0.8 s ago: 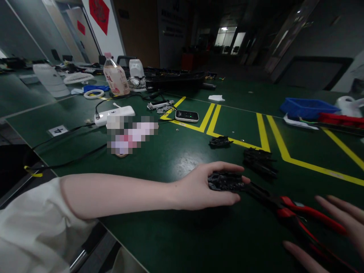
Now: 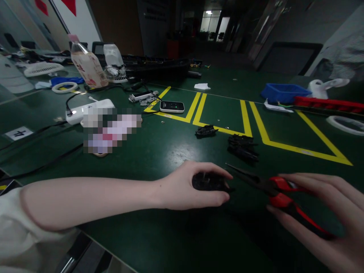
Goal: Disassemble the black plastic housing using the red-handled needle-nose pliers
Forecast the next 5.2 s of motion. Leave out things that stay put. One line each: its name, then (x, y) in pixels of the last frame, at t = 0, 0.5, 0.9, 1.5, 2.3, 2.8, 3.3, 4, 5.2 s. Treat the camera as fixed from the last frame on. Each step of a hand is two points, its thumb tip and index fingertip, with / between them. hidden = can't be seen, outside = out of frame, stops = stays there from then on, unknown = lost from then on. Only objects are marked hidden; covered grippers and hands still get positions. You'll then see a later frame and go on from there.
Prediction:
black plastic housing: (210, 183) (208, 191) (209, 194) (210, 196) (210, 192) (209, 193) (210, 194) (207, 206) (208, 217)
red-handled needle-nose pliers: (277, 191) (278, 216) (272, 219) (270, 218) (271, 220) hidden hidden (269, 226) (274, 233)
left hand: (235, 203)/(235, 182) (230, 217)/(236, 189) (230, 218)/(239, 191) (230, 221)/(240, 192) (227, 215)/(240, 184) (229, 213)/(240, 184) (231, 215)/(243, 188) (233, 243)/(245, 199) (226, 269)/(244, 238)
right hand: (274, 209)/(279, 183) (277, 232)/(271, 194) (273, 238)/(266, 198) (273, 238)/(264, 200) (270, 240)/(264, 200) unknown

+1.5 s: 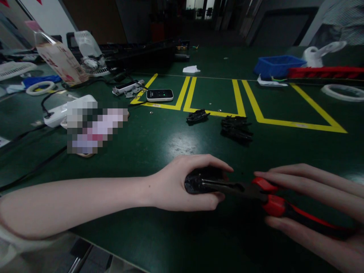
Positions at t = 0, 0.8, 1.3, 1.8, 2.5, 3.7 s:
black plastic housing: (204, 181) (202, 177) (202, 178) (203, 180) (202, 192) (203, 203)
red-handled needle-nose pliers: (266, 196) (267, 197) hidden hidden (265, 204) (270, 209)
left hand: (225, 204)/(234, 174) (222, 198)/(233, 165) (223, 196)/(233, 165) (225, 198)/(236, 169) (228, 226)/(240, 179) (222, 252)/(239, 219)

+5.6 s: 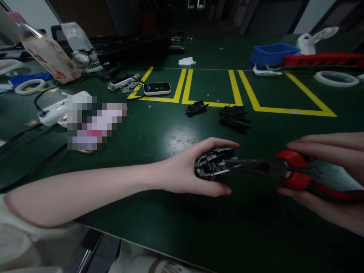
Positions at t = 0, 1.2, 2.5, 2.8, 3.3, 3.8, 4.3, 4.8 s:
black plastic housing: (214, 163) (228, 176) (212, 169) (210, 170) (210, 171) (210, 173) (210, 172) (209, 175)
red-handled needle-nose pliers: (291, 170) (280, 164) (278, 184) (277, 185) (277, 181) (278, 184) stops
left hand: (233, 198)/(243, 147) (232, 223)/(253, 150) (231, 205)/(234, 152) (236, 206)/(228, 153) (242, 212)/(232, 154) (240, 211)/(232, 162) (236, 205)/(232, 155) (241, 217)/(232, 171)
right hand: (279, 181)/(283, 144) (275, 173)/(278, 149) (280, 192)/(272, 164) (281, 191)/(269, 166) (282, 191)/(269, 162) (281, 196)/(270, 166) (281, 202)/(272, 169) (277, 201)/(263, 161)

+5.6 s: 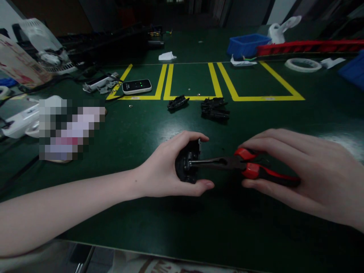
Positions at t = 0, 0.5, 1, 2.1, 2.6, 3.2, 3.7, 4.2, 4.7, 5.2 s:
black plastic housing: (188, 161) (188, 160) (189, 162) (185, 151) stops
red-handled needle-nose pliers: (247, 163) (248, 162) (247, 165) (229, 157) (226, 154) (223, 158) (225, 159) (230, 155) stops
left hand: (213, 187)/(208, 142) (213, 184)/(208, 141) (215, 188)/(209, 144) (205, 170)/(199, 135) (207, 171)/(201, 138) (205, 170)/(200, 136) (207, 171)/(200, 139) (206, 167)/(200, 135) (209, 169)/(199, 138) (214, 172)/(201, 139)
right hand: (245, 178)/(240, 150) (247, 176)/(237, 148) (246, 179)/(240, 154) (231, 166)/(227, 153) (228, 164)/(222, 149) (222, 166)/(221, 158) (223, 166)/(224, 160) (229, 165)/(229, 157) (227, 166)/(227, 157) (231, 163)/(230, 155)

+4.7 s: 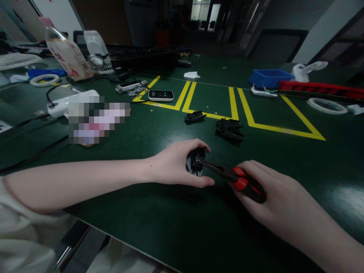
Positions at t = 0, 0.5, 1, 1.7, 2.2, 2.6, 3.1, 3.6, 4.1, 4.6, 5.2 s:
black plastic housing: (196, 162) (196, 161) (196, 161) (197, 163) (197, 164) (196, 165) (196, 163) (197, 167) (198, 169) stops
red-handled needle-nose pliers: (238, 178) (240, 176) (240, 179) (241, 179) (240, 181) (239, 181) (250, 176) (253, 182) (251, 184) (250, 185) (248, 187)
left hand: (216, 185)/(211, 153) (221, 188)/(212, 155) (222, 191)/(213, 153) (223, 190)/(214, 159) (220, 193)/(214, 155) (218, 193)/(214, 156) (217, 188)/(215, 155) (217, 195)/(217, 159) (216, 197)/(217, 160) (215, 197)/(218, 161) (219, 202)/(216, 164)
right hand: (233, 187)/(234, 179) (238, 185)/(238, 177) (235, 187)/(235, 182) (239, 189)/(238, 182) (238, 192)/(235, 183) (242, 191)/(234, 179) (242, 184)/(238, 160) (244, 194)/(245, 171) (244, 195)/(248, 177) (243, 194)/(245, 178) (241, 197)/(246, 183)

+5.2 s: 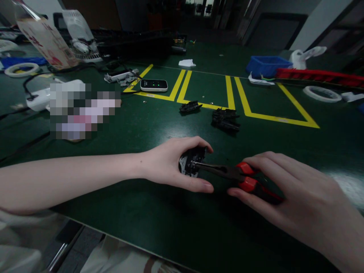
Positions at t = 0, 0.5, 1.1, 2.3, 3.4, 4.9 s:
black plastic housing: (192, 162) (192, 161) (192, 163) (195, 155) (196, 153) (195, 168)
red-handled needle-nose pliers: (245, 176) (243, 176) (245, 176) (262, 158) (242, 151) (239, 168)
left hand: (214, 193)/(212, 155) (213, 193)/(213, 149) (217, 199)/(213, 162) (206, 174)/(217, 138) (207, 169)/(218, 146) (206, 183)/(205, 165)
right hand: (237, 187)/(242, 172) (232, 186)/(238, 174) (234, 186)/(241, 175) (247, 170)/(255, 146) (230, 145)/(235, 147) (234, 164)/(234, 165)

